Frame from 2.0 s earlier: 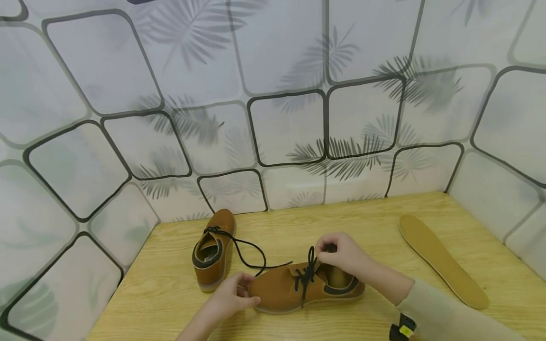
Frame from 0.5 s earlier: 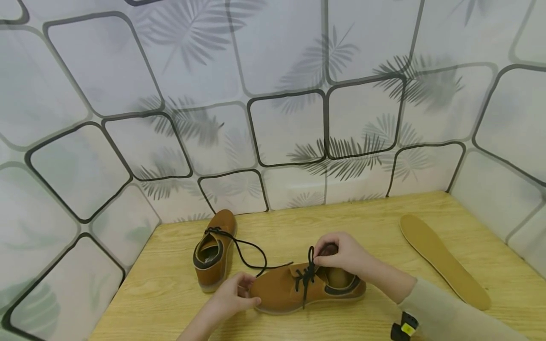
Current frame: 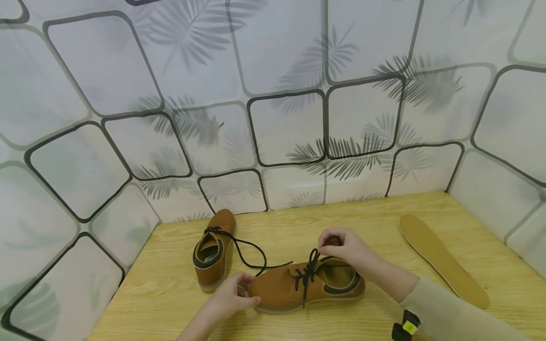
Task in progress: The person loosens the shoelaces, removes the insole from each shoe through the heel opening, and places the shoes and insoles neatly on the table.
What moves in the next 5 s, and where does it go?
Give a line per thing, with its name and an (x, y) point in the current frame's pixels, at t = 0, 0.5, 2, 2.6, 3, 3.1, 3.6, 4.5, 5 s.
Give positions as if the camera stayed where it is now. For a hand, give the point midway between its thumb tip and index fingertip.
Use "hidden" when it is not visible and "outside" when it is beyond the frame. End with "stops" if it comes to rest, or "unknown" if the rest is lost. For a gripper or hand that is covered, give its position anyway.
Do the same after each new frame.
right hand: (319, 250) (316, 256) (319, 243) (317, 237) (315, 243) (313, 245) (308, 259) (306, 269) (313, 264)

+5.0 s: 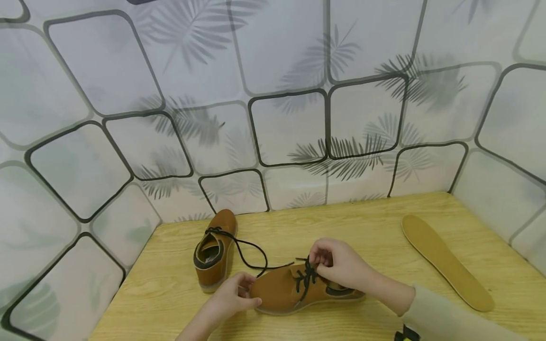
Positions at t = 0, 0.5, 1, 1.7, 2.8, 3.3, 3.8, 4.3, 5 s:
right hand: (315, 265) (313, 270) (311, 273) (313, 270) (310, 262) (308, 268) (309, 263) (310, 254) (309, 271)

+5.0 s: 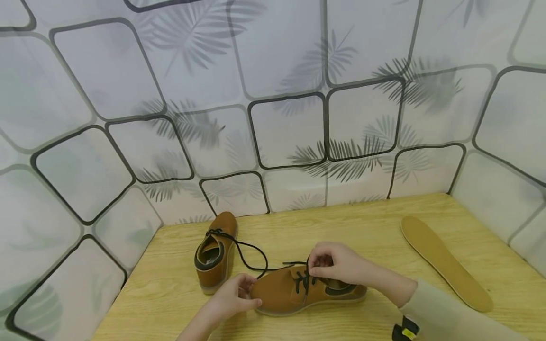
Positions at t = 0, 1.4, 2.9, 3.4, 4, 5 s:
right hand: (309, 271) (311, 273) (312, 275) (314, 267) (316, 251) (317, 259)

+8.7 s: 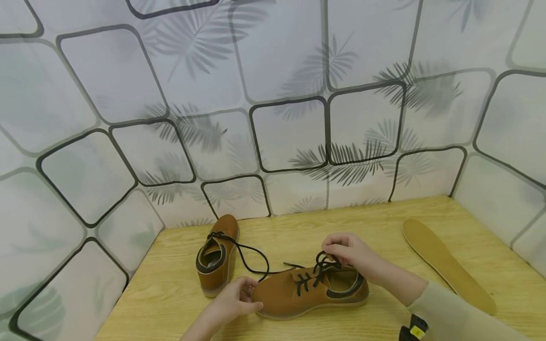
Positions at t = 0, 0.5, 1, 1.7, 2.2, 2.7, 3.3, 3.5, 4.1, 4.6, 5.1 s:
right hand: (324, 251) (323, 252) (317, 258) (325, 246) (332, 232) (338, 227) (335, 229) (334, 230) (333, 231) (329, 233) (327, 249)

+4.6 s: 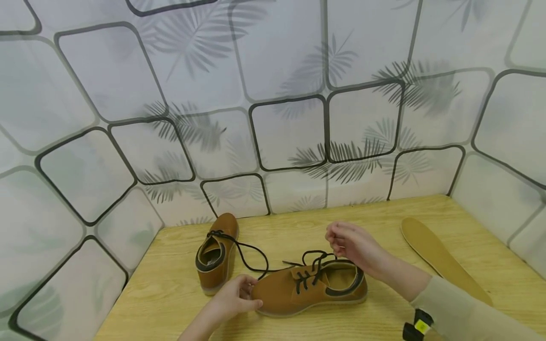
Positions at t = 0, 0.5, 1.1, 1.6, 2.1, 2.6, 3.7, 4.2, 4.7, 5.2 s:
right hand: (328, 231) (327, 247) (326, 259) (324, 272) (327, 277) (333, 285) (331, 283) (335, 280) stops

